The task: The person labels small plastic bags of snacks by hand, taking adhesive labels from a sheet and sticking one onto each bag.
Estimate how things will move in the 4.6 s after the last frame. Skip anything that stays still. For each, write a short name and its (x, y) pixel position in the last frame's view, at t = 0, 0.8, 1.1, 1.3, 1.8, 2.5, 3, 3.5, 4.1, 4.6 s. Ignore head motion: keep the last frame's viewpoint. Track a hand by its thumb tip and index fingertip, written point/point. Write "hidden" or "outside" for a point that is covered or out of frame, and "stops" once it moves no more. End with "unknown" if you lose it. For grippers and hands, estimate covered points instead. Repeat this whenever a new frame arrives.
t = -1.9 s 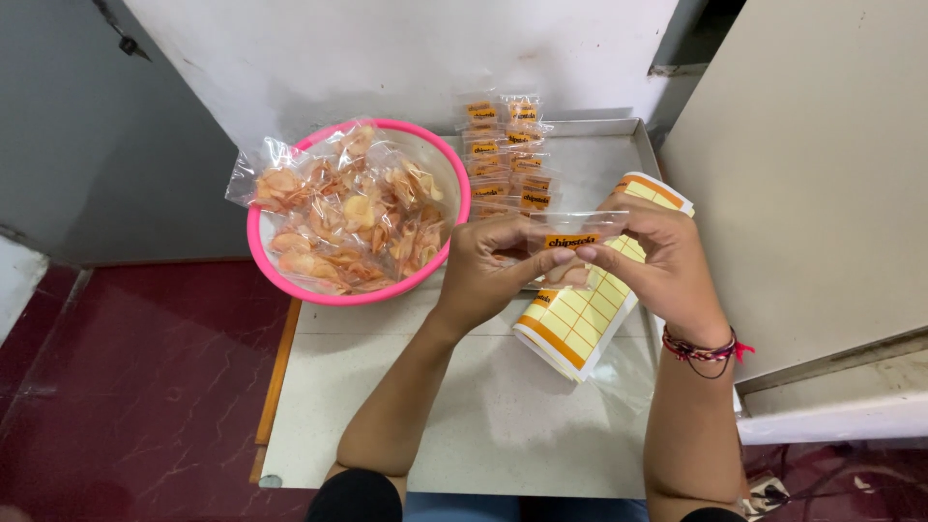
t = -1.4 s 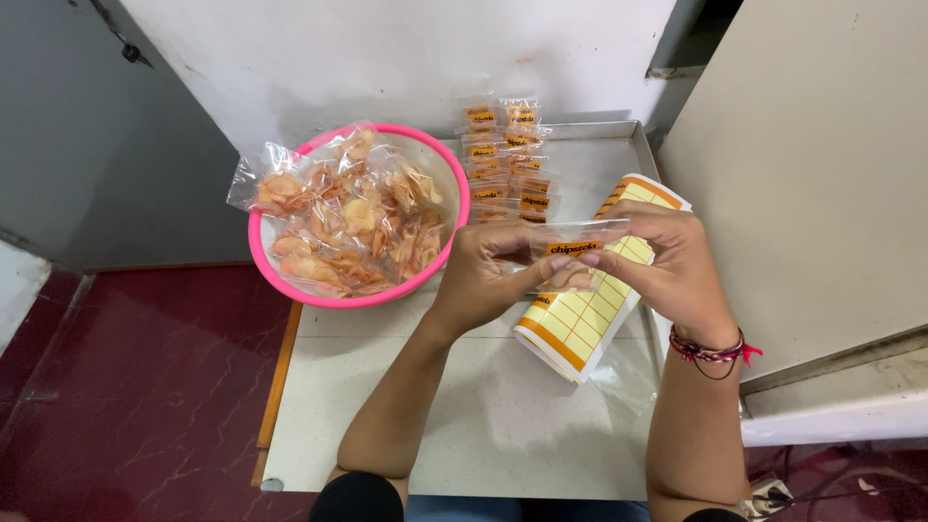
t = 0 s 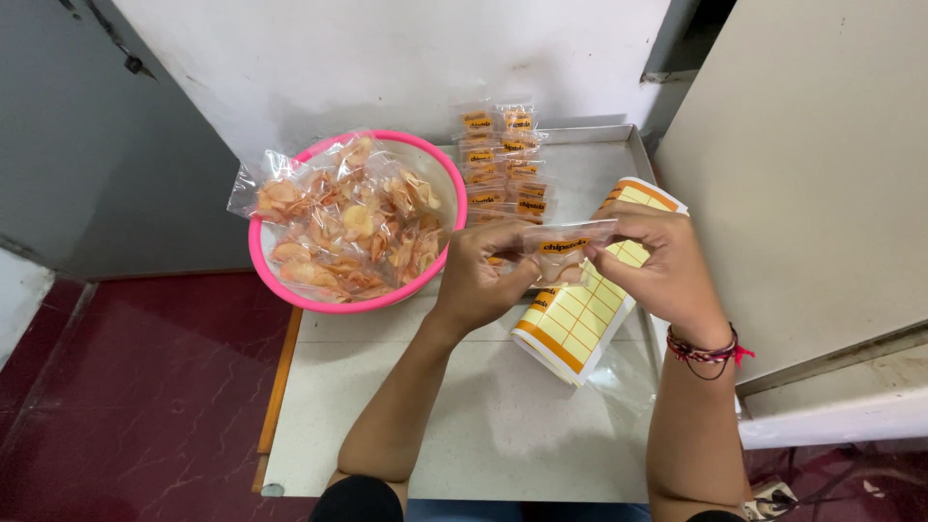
small clear chip bag with orange label: (563, 255) (564, 271) (567, 274) (567, 271) (568, 266) (565, 274) (557, 275) (555, 275) (552, 265) (564, 266)
left hand: (542, 254)/(550, 251) (578, 271)/(567, 257) (579, 274)/(563, 266) (580, 272)/(562, 257) (591, 274)/(585, 257) (591, 275)/(565, 280) (578, 268)/(548, 284) (593, 277)/(561, 269) (583, 273)/(566, 249) (575, 265)/(565, 244)
right hand: (591, 251)/(574, 243) (570, 257)/(573, 246) (567, 256)/(573, 258) (569, 251)/(576, 250) (567, 257)/(574, 257) (563, 262)/(566, 264) (552, 262)/(558, 267) (552, 265)/(559, 261) (554, 260)/(563, 256) (572, 250)/(582, 254)

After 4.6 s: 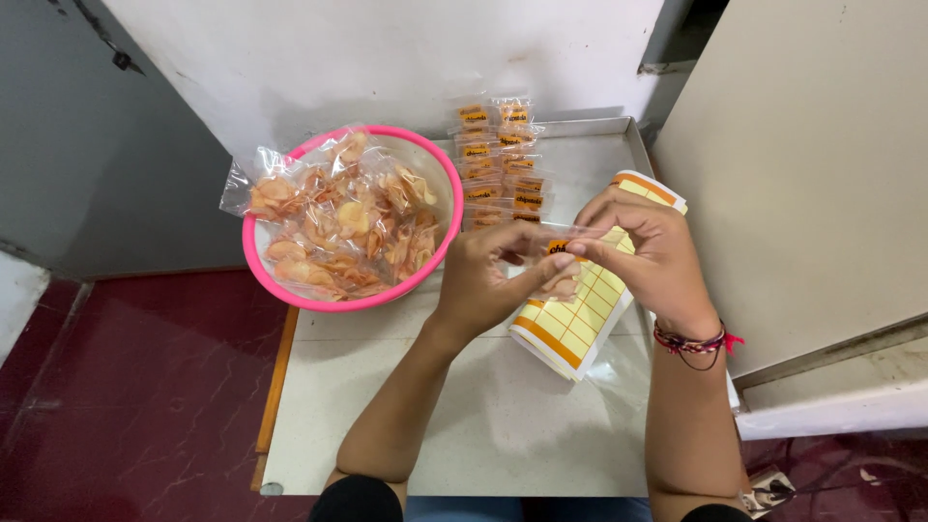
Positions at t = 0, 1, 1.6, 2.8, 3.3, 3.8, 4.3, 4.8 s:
left hand: (570, 261)/(560, 240) (552, 243)/(550, 238) (548, 244)/(552, 241) (551, 249)/(554, 235) (549, 253)/(551, 238) (558, 258)/(550, 239) (558, 253)/(547, 242) (556, 245)/(554, 237)
right hand: (568, 245)/(578, 250) (571, 245)/(581, 245) (571, 241)/(581, 239) (584, 227)/(580, 230) (582, 228)/(593, 243) (582, 228)/(594, 238) (585, 225)/(594, 243) (586, 220)/(598, 238)

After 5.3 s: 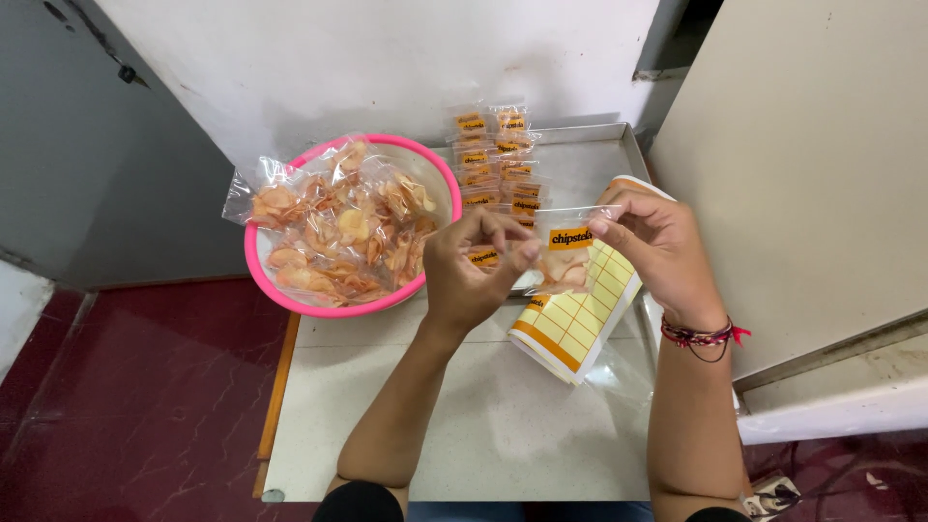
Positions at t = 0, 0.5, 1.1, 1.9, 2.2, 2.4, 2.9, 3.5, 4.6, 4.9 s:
small clear chip bag with orange label: (567, 251) (546, 265) (547, 260) (547, 257) (551, 260) (556, 264) (563, 267) (558, 268) (569, 272) (559, 266)
left hand: (536, 244)/(501, 257) (559, 245)/(552, 240) (556, 249)/(554, 237) (549, 246)/(546, 235) (550, 249)/(544, 240) (549, 252)/(546, 246) (557, 255)/(551, 248) (545, 258)/(545, 258) (545, 253)/(555, 256) (543, 254)/(552, 250)
right hand: (585, 222)/(599, 237) (559, 243)/(566, 254) (560, 243)/(566, 248) (561, 241)/(568, 244) (565, 241)/(575, 246) (568, 243)/(579, 247) (576, 246)/(587, 251) stops

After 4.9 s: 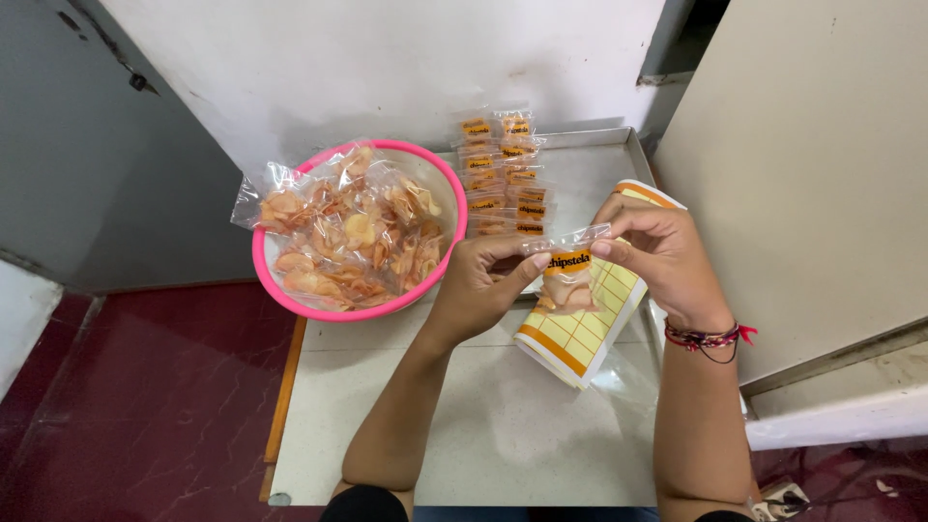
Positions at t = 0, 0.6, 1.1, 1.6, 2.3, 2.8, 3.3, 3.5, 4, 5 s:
small clear chip bag with orange label: (567, 271) (568, 270) (556, 263) (545, 262) (544, 238) (535, 252) stops
left hand: (548, 258)/(557, 254) (553, 250)/(561, 250) (556, 252)/(553, 244) (544, 241)/(542, 243) (510, 228)/(512, 229) (501, 230)/(479, 249) (506, 228)/(483, 248) (498, 231)/(478, 254) (504, 229)/(495, 228) (574, 331)/(565, 266)
right hand: (588, 248)/(595, 257) (568, 254)/(572, 250) (559, 246)/(568, 248) (554, 247)/(549, 245) (576, 224)/(569, 214) (558, 244)/(551, 242) (563, 251)/(554, 246) (559, 245)/(552, 242) (567, 232)/(568, 208) (616, 243)/(630, 214)

